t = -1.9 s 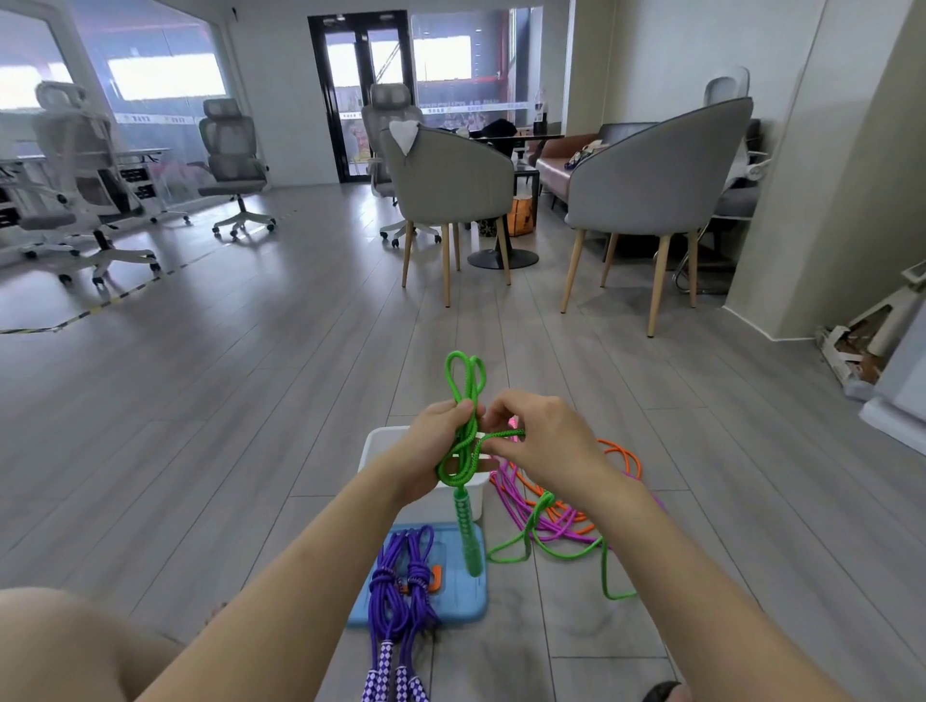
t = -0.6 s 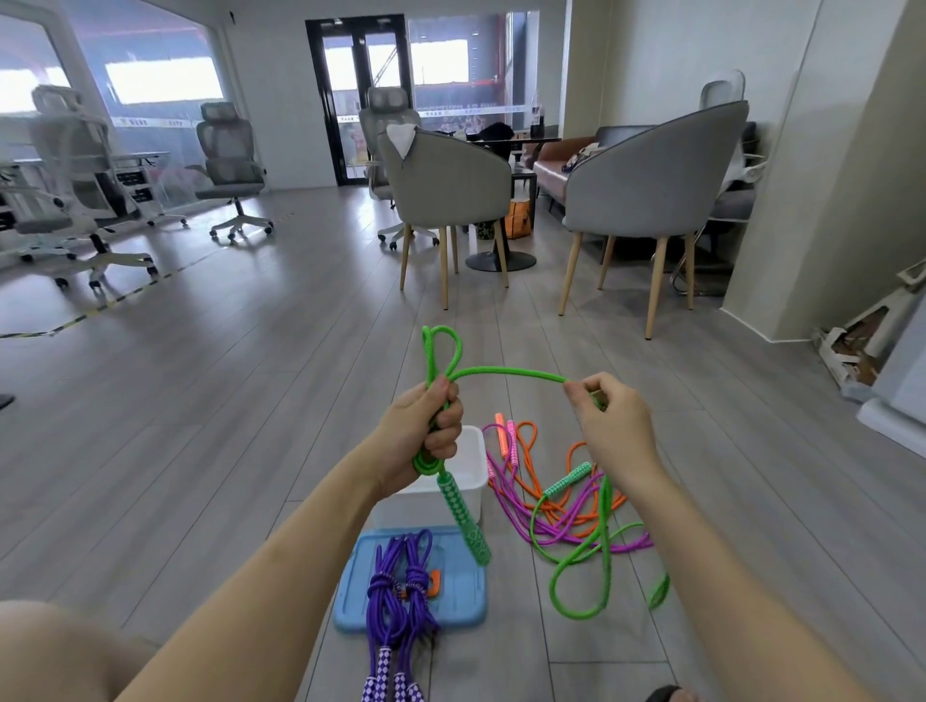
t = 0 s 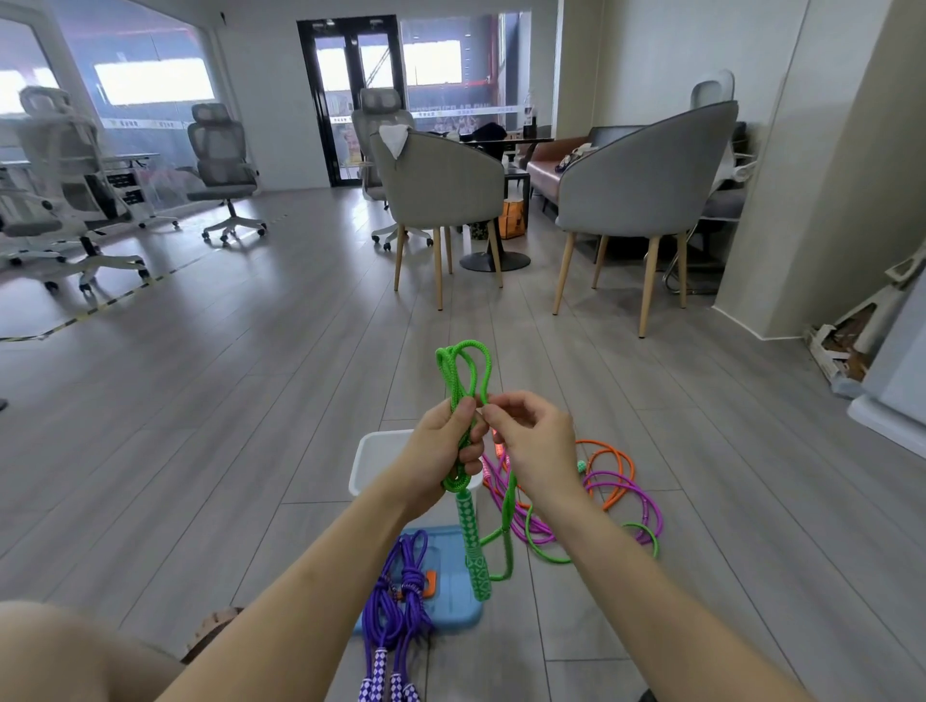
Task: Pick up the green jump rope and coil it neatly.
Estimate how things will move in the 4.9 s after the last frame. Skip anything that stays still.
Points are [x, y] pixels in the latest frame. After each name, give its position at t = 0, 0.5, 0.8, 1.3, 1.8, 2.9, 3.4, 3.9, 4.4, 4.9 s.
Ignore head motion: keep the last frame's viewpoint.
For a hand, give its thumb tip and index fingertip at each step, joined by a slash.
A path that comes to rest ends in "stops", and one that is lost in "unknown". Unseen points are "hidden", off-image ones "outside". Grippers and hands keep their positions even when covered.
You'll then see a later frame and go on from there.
green jump rope: [464, 410] [411, 405] [393, 389] [391, 380] [438, 415] [419, 385] [443, 397] [442, 384] [466, 401] [428, 372]
left hand: [471, 399]/[491, 411] [405, 386]/[423, 398] [391, 364]/[402, 376] [383, 352]/[398, 368] [447, 390]/[457, 408] [440, 366]/[444, 379] [471, 383]/[469, 398] [470, 367]/[472, 381] [497, 391]/[488, 400] [442, 348]/[438, 373]
right hand: [489, 408]/[487, 405] [471, 451]/[466, 425] [489, 447]/[486, 451] [504, 443]/[498, 446] [485, 424]/[478, 426] [536, 421]/[543, 425] [502, 409]/[504, 389] [512, 438]/[515, 424] [547, 400]/[534, 391] [530, 410]/[528, 413]

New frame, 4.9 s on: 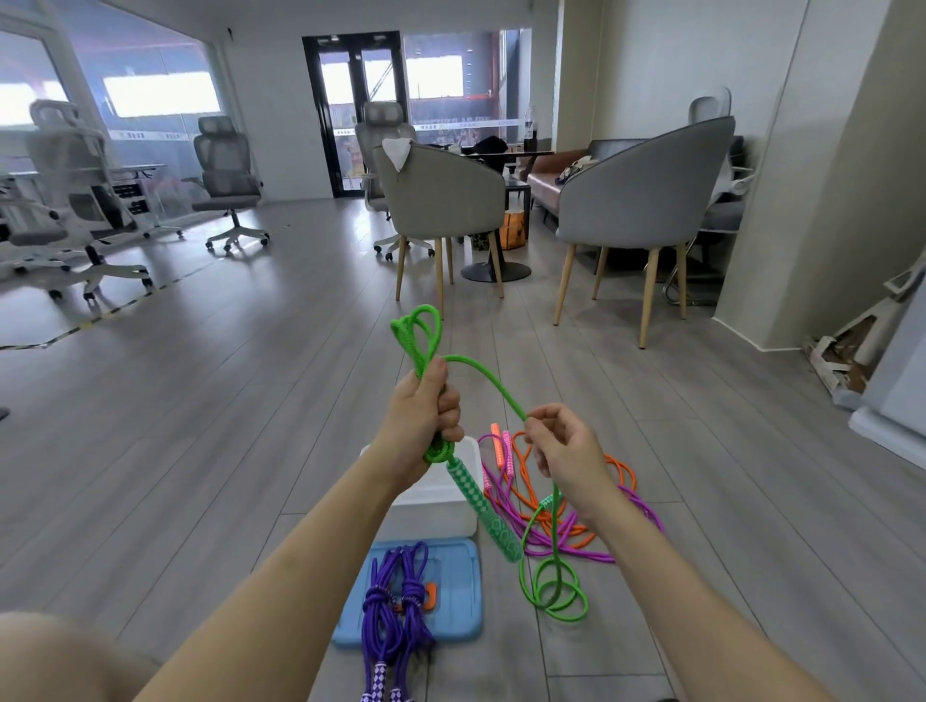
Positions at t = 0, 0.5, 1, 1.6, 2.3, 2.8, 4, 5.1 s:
green jump rope: [430, 384] [446, 397] [465, 408] [359, 394] [461, 431] [473, 435] [461, 424] [395, 385]
left hand: [444, 360]/[440, 384] [462, 375]/[463, 396] [476, 392]/[487, 407] [343, 360]/[362, 372] [473, 403]/[480, 428] [487, 409]/[503, 439] [477, 406]/[483, 424] [407, 356]/[410, 378]
right hand: [531, 422]/[529, 425] [511, 412]/[505, 392] [482, 416]/[481, 407] [502, 450]/[490, 455] [502, 411]/[495, 409] [499, 416]/[493, 411] [491, 426]/[466, 407] [491, 445]/[482, 450]

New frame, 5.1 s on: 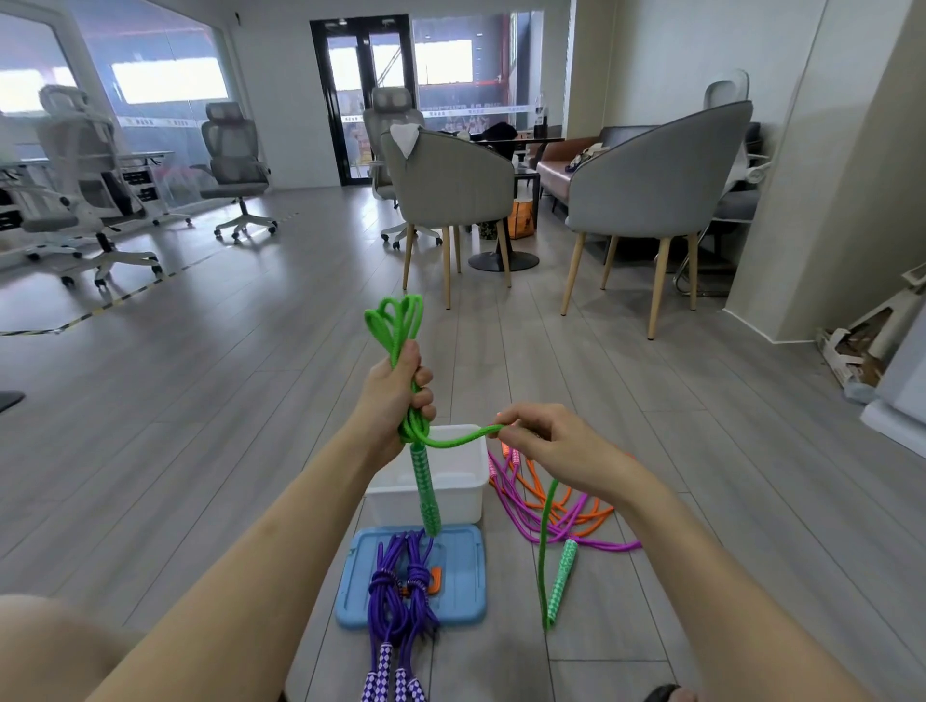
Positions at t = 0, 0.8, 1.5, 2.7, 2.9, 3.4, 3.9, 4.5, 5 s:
green jump rope: [402, 371] [470, 427] [440, 386] [506, 513] [490, 513] [473, 429] [519, 479] [490, 443] [518, 444]
left hand: [415, 341]/[417, 364] [510, 425]/[493, 439] [475, 375]/[457, 385] [492, 547]/[492, 497] [475, 526]/[460, 478] [494, 449]/[478, 423] [533, 500]/[515, 478] [515, 464]/[483, 435] [524, 450]/[523, 449]
right hand: [498, 431]/[489, 436] [512, 432]/[521, 422] [524, 406]/[503, 421] [516, 465]/[529, 485] [473, 467]/[489, 491] [507, 445]/[502, 466] [530, 458]/[537, 468] [508, 440]/[501, 442] [535, 442]/[544, 455]

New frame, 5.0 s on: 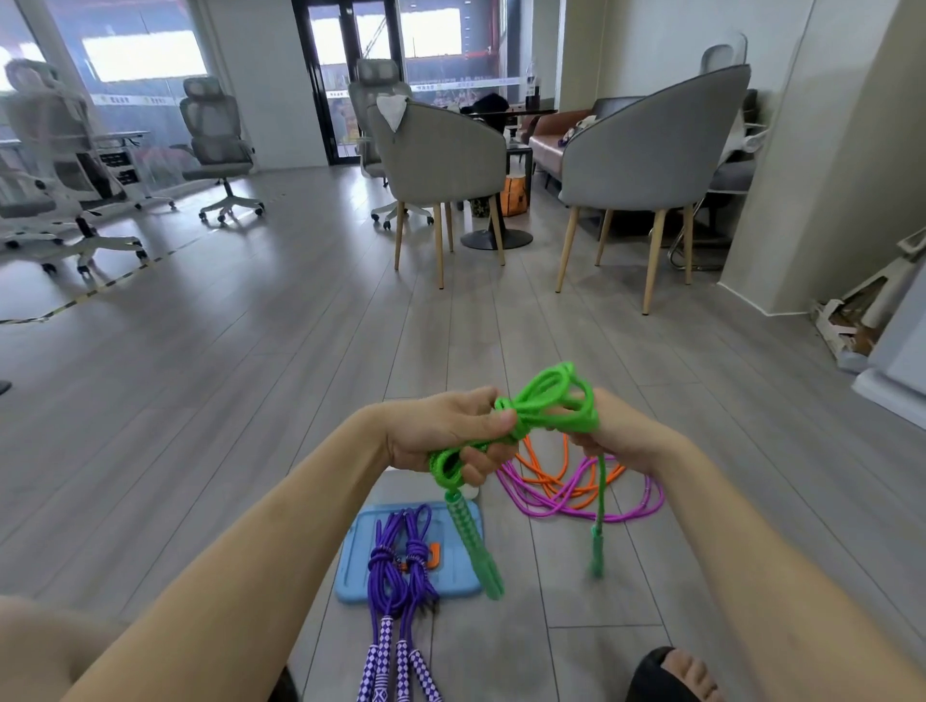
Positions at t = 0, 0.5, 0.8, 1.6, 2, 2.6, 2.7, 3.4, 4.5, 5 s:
green jump rope: [514, 415] [479, 412] [484, 377] [500, 459] [474, 368] [509, 339] [509, 337] [514, 339] [508, 344] [513, 337]
left hand: [520, 421]/[519, 420] [497, 414]/[473, 406] [493, 373]/[497, 368] [520, 462]/[501, 462] [486, 391]/[490, 388] [515, 353]/[532, 349] [516, 353]/[532, 346] [510, 369]/[521, 349] [521, 379]/[531, 349] [516, 379]/[534, 337]
right hand: [531, 414]/[540, 427] [502, 404]/[496, 413] [516, 387]/[511, 395] [492, 437]/[511, 449] [511, 397]/[516, 408] [531, 350]/[522, 367] [534, 349]/[528, 371] [535, 344]/[538, 359] [517, 384]/[529, 369] [531, 374]/[541, 357]

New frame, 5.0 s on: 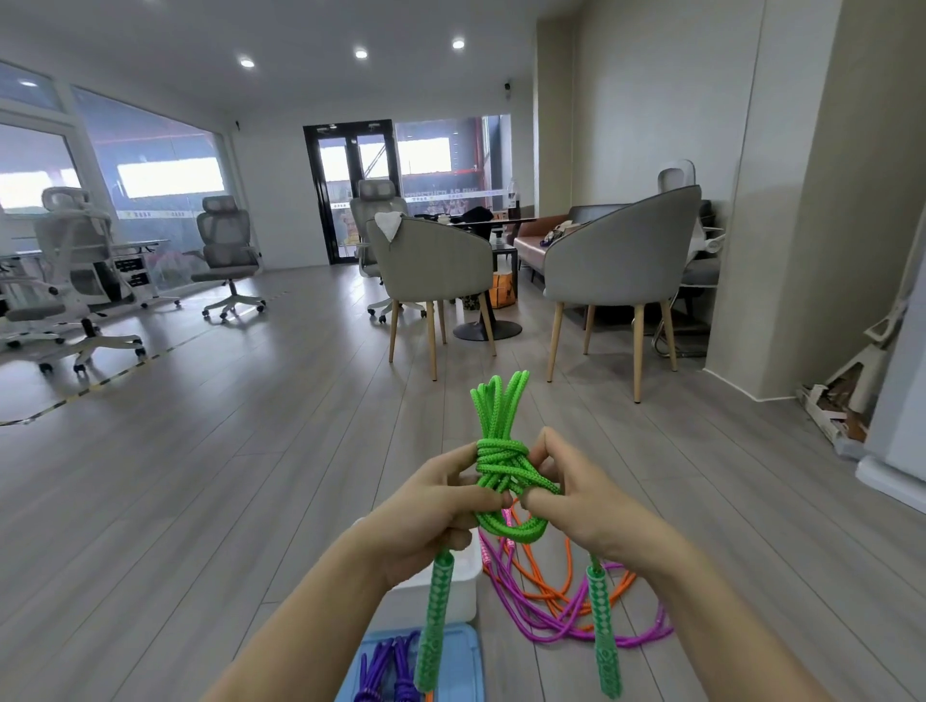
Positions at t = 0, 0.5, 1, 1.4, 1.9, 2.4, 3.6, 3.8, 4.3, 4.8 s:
green jump rope: [502, 456] [500, 470] [495, 484] [475, 477] [477, 468] [492, 476] [470, 460] [454, 459] [423, 437] [453, 445]
left hand: [507, 501]/[523, 455] [499, 483]/[518, 478] [486, 453]/[503, 505] [464, 441]/[470, 487] [467, 436]/[481, 476] [490, 444]/[500, 479] [474, 437]/[483, 454] [463, 439]/[468, 447] [422, 406]/[430, 426] [450, 414]/[465, 443]
right hand: [522, 495]/[531, 476] [518, 508]/[529, 484] [512, 479]/[533, 498] [512, 530]/[518, 535] [554, 516]/[560, 528] [537, 460]/[524, 468] [511, 484]/[485, 498] [478, 478]/[469, 495] [477, 630]/[463, 545] [462, 592]/[456, 598]

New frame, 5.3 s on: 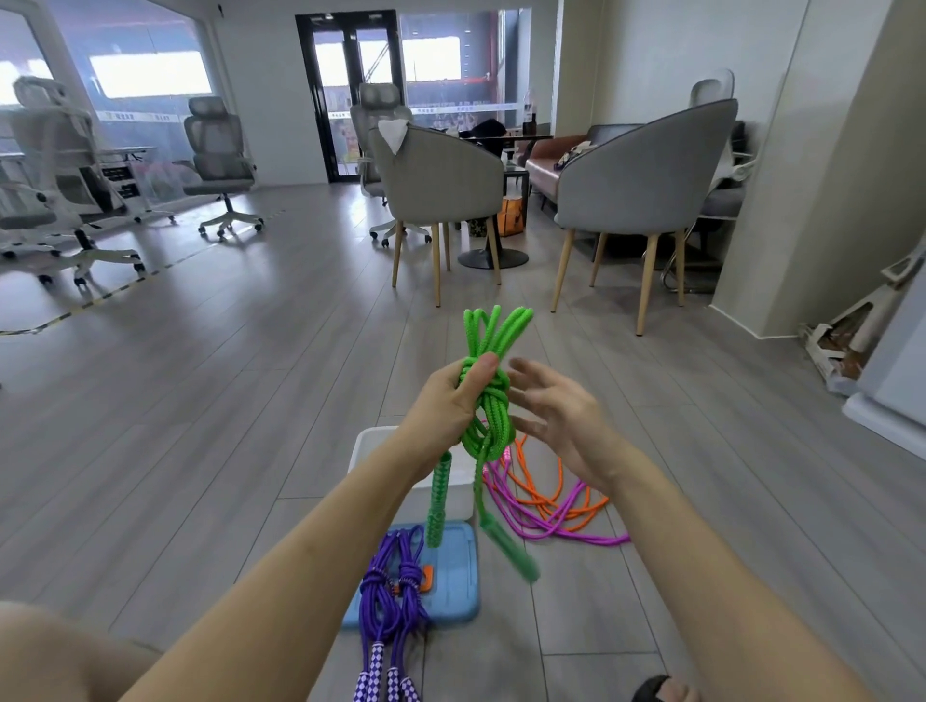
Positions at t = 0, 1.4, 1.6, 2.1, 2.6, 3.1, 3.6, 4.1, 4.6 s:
green jump rope: [488, 385] [566, 424] [568, 441] [556, 405] [553, 399] [555, 401] [571, 403] [507, 470] [461, 529]
left hand: [497, 354]/[504, 385] [548, 475]/[539, 452] [544, 494]/[534, 461] [546, 469]/[548, 458] [536, 472]/[531, 460] [554, 531]/[550, 496] [520, 494]/[526, 470] [469, 522]/[464, 498] [468, 642]/[448, 602]
right hand: [520, 400]/[503, 368] [575, 350]/[567, 377] [571, 371]/[568, 394] [566, 350]/[541, 361] [535, 410]/[527, 392] [562, 346]/[544, 363] [580, 350]/[557, 363] [496, 472]/[503, 450] [452, 530]/[458, 519]

